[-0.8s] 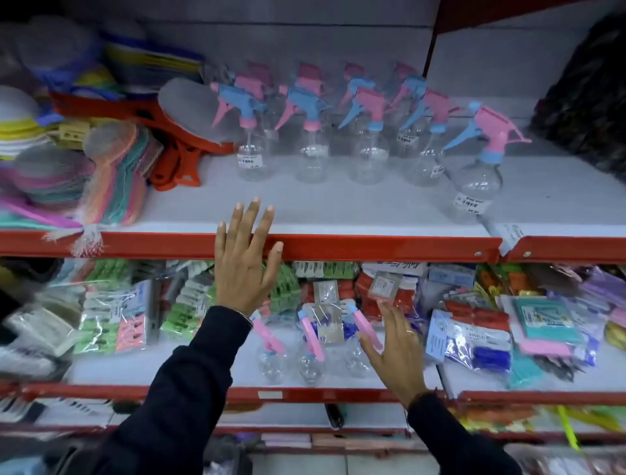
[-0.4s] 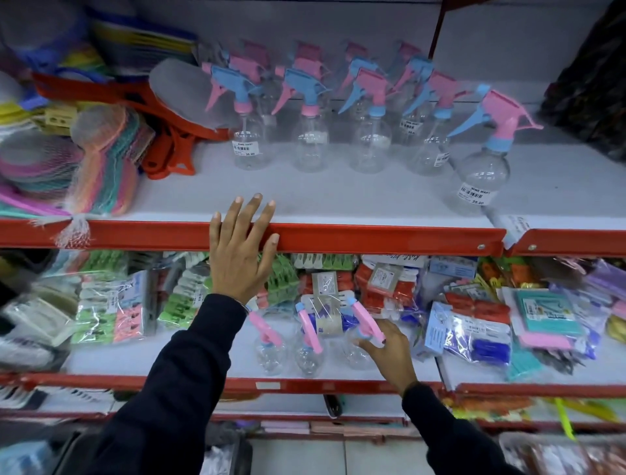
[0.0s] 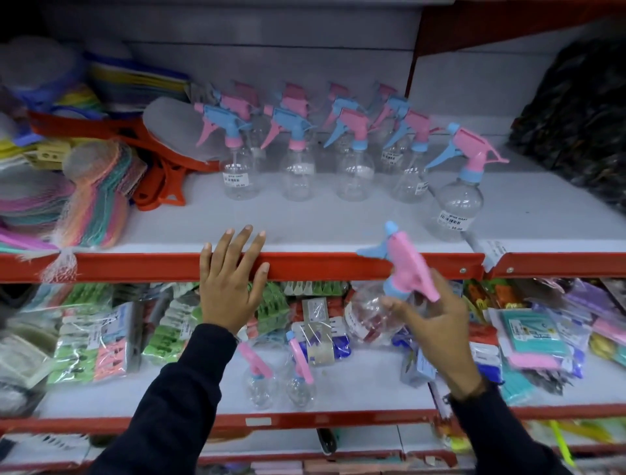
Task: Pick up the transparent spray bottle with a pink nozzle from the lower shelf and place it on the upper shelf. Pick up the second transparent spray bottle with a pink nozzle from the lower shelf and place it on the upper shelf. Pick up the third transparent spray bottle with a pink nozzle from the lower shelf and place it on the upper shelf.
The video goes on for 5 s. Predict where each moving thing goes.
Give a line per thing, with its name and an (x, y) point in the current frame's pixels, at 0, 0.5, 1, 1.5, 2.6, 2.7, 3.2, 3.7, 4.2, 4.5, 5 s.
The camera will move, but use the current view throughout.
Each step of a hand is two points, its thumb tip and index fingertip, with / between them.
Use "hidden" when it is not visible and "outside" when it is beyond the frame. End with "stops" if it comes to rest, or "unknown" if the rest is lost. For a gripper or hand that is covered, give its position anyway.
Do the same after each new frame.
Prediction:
clear spray bottle with pink nozzle: (386, 292) (373, 185) (366, 188) (365, 183) stops
clear spray bottle with pink nozzle: (300, 376) (300, 376) (300, 376) (300, 376) (292, 257) (295, 213) (286, 191) (284, 186) stops
clear spray bottle with pink nozzle: (259, 379) (259, 379) (259, 379) (259, 379) (259, 379) (259, 379) (259, 379) (259, 379) (259, 379) (249, 365) (207, 188)
left hand: (263, 258)/(258, 230) (263, 258)/(258, 232) (264, 257)/(259, 231) (214, 278)/(208, 249) (208, 259)/(204, 230) (208, 259)/(205, 230) (208, 260)/(206, 231) (203, 262)/(201, 232) (163, 262)/(159, 231) stops
right hand: (383, 302)/(397, 274) (367, 169)/(384, 161) (364, 175)/(376, 169) (340, 276)/(348, 263) (295, 254)/(308, 228) (294, 205)/(312, 182) (278, 177)/(295, 169) (283, 189)/(303, 172) (235, 386)/(258, 356) (242, 367)/(249, 357) (199, 177)/(216, 164)

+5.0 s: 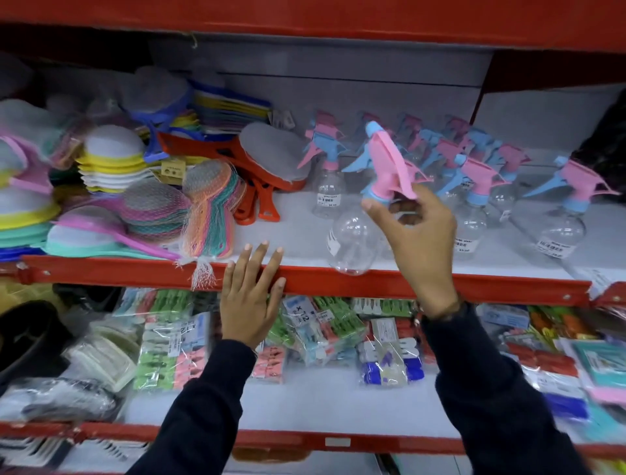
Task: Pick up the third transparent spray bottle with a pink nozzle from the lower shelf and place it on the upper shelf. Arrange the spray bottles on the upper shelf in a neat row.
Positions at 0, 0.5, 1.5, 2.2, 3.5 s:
clear spray bottle with pink nozzle: (399, 208) (399, 208) (399, 208) (399, 210) (418, 212)
clear spray bottle with pink nozzle: (368, 208) (325, 208) stops
left hand: (280, 275)/(275, 247) (280, 277)/(277, 250) (311, 240)/(302, 208) (392, 243)/(379, 210) (539, 244)/(524, 210)
right hand: (366, 198)/(381, 187) (320, 194)/(336, 190) (354, 217)/(341, 235) (434, 212)/(410, 233) (620, 229)/(598, 212)

